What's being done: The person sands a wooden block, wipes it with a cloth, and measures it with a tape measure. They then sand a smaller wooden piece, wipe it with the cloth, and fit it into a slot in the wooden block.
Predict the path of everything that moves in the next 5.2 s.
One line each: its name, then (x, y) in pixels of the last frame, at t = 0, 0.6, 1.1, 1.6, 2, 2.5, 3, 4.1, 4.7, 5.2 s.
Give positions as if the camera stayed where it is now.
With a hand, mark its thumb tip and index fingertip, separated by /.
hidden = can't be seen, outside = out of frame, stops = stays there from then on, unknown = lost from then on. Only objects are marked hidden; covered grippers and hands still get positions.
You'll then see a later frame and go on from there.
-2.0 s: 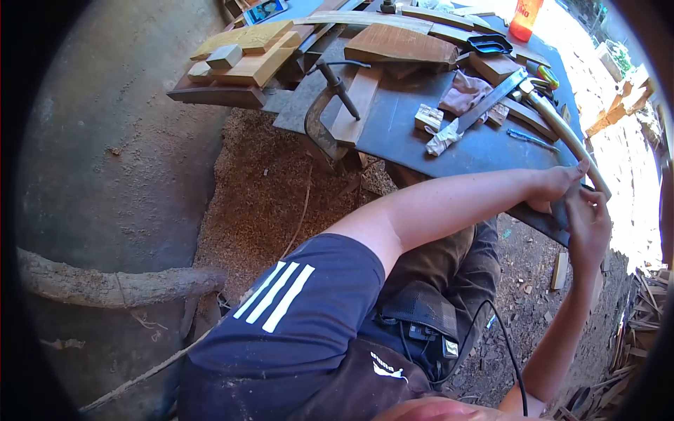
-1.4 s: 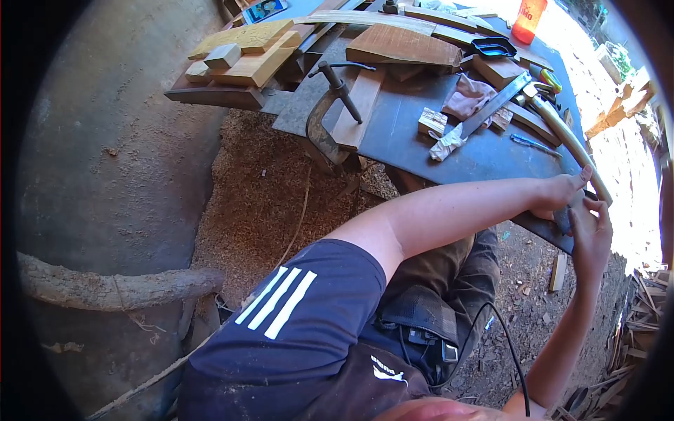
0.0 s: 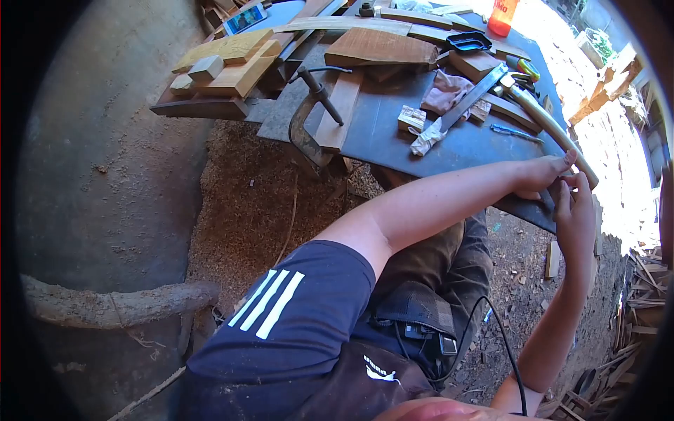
gray sandpaper sheet: (549, 197) (550, 201) (553, 197) (554, 187) (555, 179) (552, 178) (554, 187) stops
small flat wooden piece: hidden hidden hidden hidden (562, 181) (558, 182) (576, 193) hidden hidden hidden
left hand: (572, 148)/(579, 178) (578, 194)/(584, 189) (575, 150)/(580, 190) (573, 142)/(584, 184) (568, 138)/(580, 179) (568, 134)/(577, 177) (566, 137)/(577, 177) (556, 134)/(569, 170) (560, 135)/(570, 163) (552, 123)/(562, 150)
right hand: (567, 183)/(565, 182) (571, 180)/(568, 184) (571, 182)/(565, 185) (577, 199)/(574, 189) (560, 200)/(566, 185) (566, 196)/(562, 181) (568, 203)/(563, 188) (556, 180)/(560, 165) (560, 160)/(562, 156) (554, 182)/(556, 168)

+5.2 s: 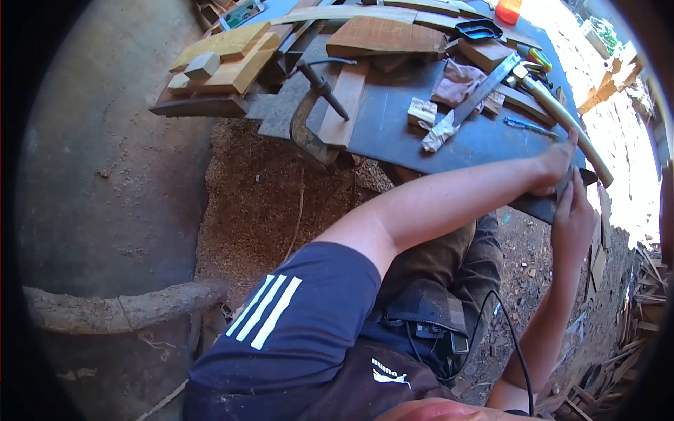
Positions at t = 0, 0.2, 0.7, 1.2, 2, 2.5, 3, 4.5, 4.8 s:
gray sandpaper sheet: (563, 183) (563, 175) (567, 177) (558, 165) (564, 165) (566, 135) (534, 168) (508, 147) (508, 147)
small flat wooden piece: hidden hidden hidden (569, 174) (592, 216) (583, 236) (577, 220) (437, 220) (470, 232)
pale pink cloth: (460, 84) (460, 84) (460, 84) (460, 84) (460, 84) (460, 84) (460, 84) (479, 86) (479, 205)
left hand: (568, 118)/(576, 145) (572, 123)/(577, 148) (575, 122)/(594, 161) (573, 123)/(589, 159) (584, 137)/(591, 164) (579, 167)/(580, 157) (543, 178)/(551, 169) (422, 196)/(448, 200) (461, 209)/(485, 196)
right hand: (571, 181)/(572, 165) (575, 177)/(576, 165) (577, 177)/(576, 171) (578, 183)/(579, 186) (596, 229)/(594, 223) (603, 232)/(607, 221) (592, 209)/(590, 201) (501, 70)/(502, 62) (484, 221)/(486, 218)

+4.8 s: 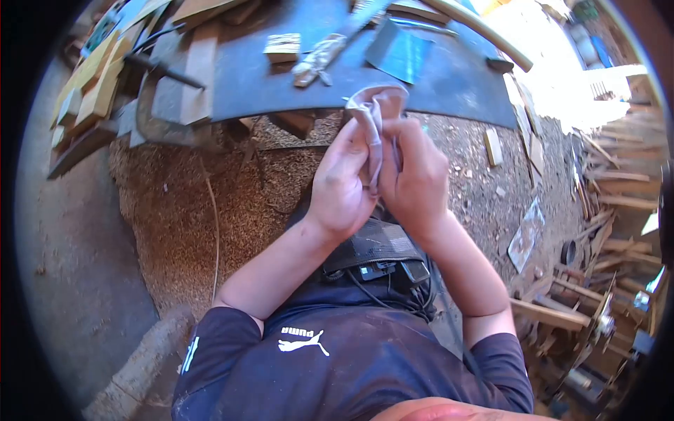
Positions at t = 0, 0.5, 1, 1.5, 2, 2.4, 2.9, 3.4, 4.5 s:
small flat wooden piece: (374, 154) (453, 160) (475, 196) (442, 193) (444, 185) (446, 179) (466, 185) (486, 192) (479, 225)
pale pink cloth: (376, 121) (461, 183) (491, 176) (487, 174) (450, 192) (432, 233) (492, 208) hidden (498, 209)
left hand: (352, 132)/(379, 108) (443, 156)/(456, 139) (480, 200)/(478, 184) (437, 174)/(459, 180) (442, 195)/(453, 186) (435, 187)/(450, 170) (449, 187)/(455, 172) (477, 205)/(479, 180) (484, 196)/(496, 185)
right hand: (385, 136)/(386, 132) (449, 197)/(459, 202) (495, 185)/(499, 182) (485, 204)/(489, 200) (455, 222)/(461, 210) (442, 247)/(441, 246) (485, 233)/(483, 233) (479, 243)/(471, 237) (493, 243)/(499, 234)

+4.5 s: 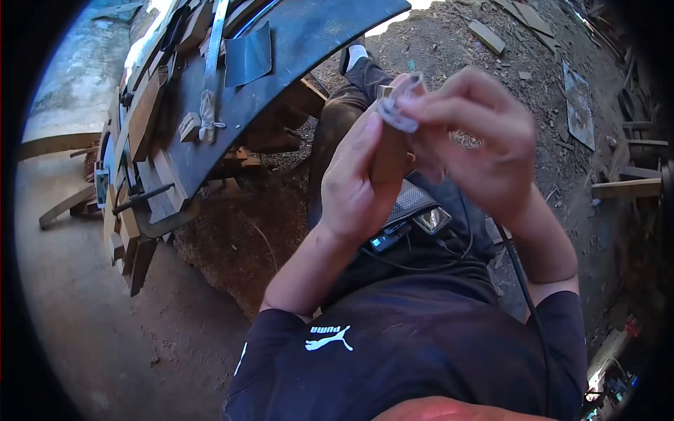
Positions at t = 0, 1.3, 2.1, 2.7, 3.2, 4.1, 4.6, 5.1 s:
small flat wooden piece: (390, 142) (370, 109) (364, 115) (356, 124) (358, 122) (370, 126) (377, 128) (352, 127)
pale pink cloth: (403, 107) (377, 110) (379, 144) (382, 161) (400, 163) (413, 135) (369, 179) (361, 198)
left hand: (360, 112)/(393, 81) (358, 129)/(384, 105) (360, 136)/(368, 103) (370, 149)/(372, 128) (387, 169)/(384, 146) (386, 175)/(392, 158) (365, 149)/(364, 117) (349, 138)/(357, 117)
right hand: (418, 151)/(401, 139) (393, 124)/(386, 111) (387, 140)/(380, 127) (385, 146)/(397, 131) (403, 130)/(420, 114) (396, 143)/(414, 137) (378, 190)/(386, 182) (381, 184)/(379, 166)

